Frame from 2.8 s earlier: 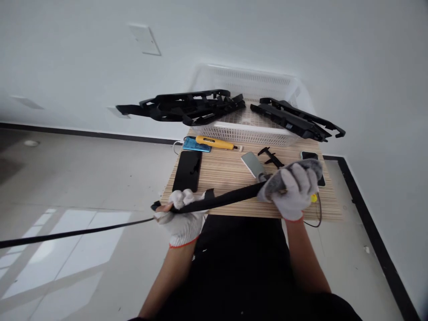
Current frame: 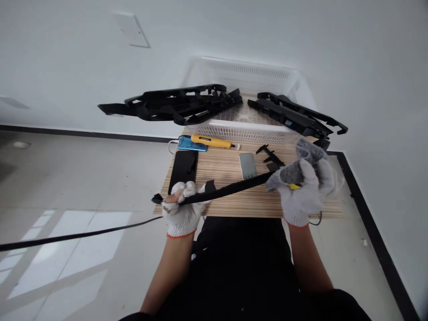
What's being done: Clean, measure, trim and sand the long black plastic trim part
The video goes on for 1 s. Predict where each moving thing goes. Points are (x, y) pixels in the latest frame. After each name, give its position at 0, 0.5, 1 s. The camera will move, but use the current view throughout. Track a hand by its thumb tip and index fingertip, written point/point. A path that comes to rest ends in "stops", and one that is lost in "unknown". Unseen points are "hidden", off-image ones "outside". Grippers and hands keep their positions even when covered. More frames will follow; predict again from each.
long black plastic trim part: (237, 186) (234, 195) (231, 205)
left hand: (176, 195)/(176, 200) (159, 198)/(165, 203) (169, 193)/(164, 203)

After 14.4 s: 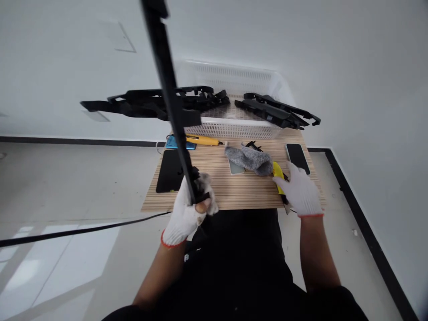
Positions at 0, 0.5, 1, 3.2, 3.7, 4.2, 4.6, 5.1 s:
long black plastic trim part: (174, 103) (152, 107) (163, 121) (229, 158) (232, 156) (235, 154) (238, 153) (233, 145)
yellow and black utility knife: (280, 180) (292, 168) (244, 167) (249, 168) stops
black caliper: (255, 147) (255, 147) (255, 147) (236, 155) (237, 159) (240, 153) (260, 161) (251, 188)
left hand: (216, 198)/(206, 179) (201, 203)/(194, 189) (197, 216)/(199, 197) (232, 184)/(238, 189) unknown
right hand: (271, 177)/(279, 169) (277, 169)/(284, 159) (257, 174)/(245, 166) (245, 170)/(242, 163) (242, 171)/(239, 161) (242, 162)/(243, 148) (260, 173)/(261, 165) (254, 198)/(259, 207)

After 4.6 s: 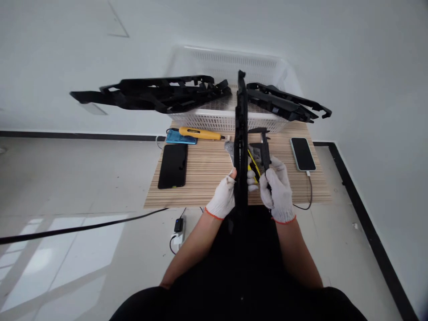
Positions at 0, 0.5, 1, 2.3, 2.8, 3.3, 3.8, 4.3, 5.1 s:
long black plastic trim part: (241, 147) (237, 139) (236, 136) hidden (169, 80) (161, 83) (153, 87) (160, 87) (167, 87)
black caliper: (265, 156) (255, 183) (251, 180) (276, 180) stops
left hand: (239, 166)/(247, 168) (236, 156)/(247, 156) (229, 152)/(249, 154) (151, 145)/(147, 117) (190, 155)/(169, 142) (189, 160)/(177, 143) (180, 159)/(167, 146) (180, 172)/(166, 156) (168, 167)/(160, 156)
right hand: (266, 169)/(267, 161) (259, 195)/(263, 203) (256, 195)/(256, 196) unknown

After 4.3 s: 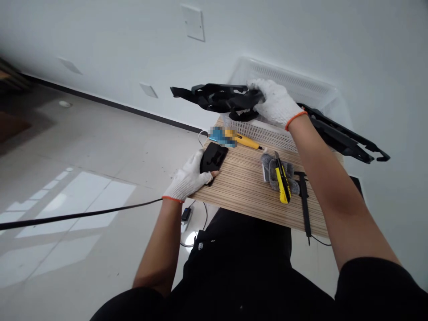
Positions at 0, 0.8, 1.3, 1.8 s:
long black plastic trim part: (227, 95) (232, 95) (236, 81) (228, 94)
left hand: (216, 170)/(207, 152) (208, 163)/(202, 151) stops
right hand: (260, 106)/(246, 90) (257, 103)/(252, 88) (254, 96)/(252, 85) (261, 98)/(253, 89)

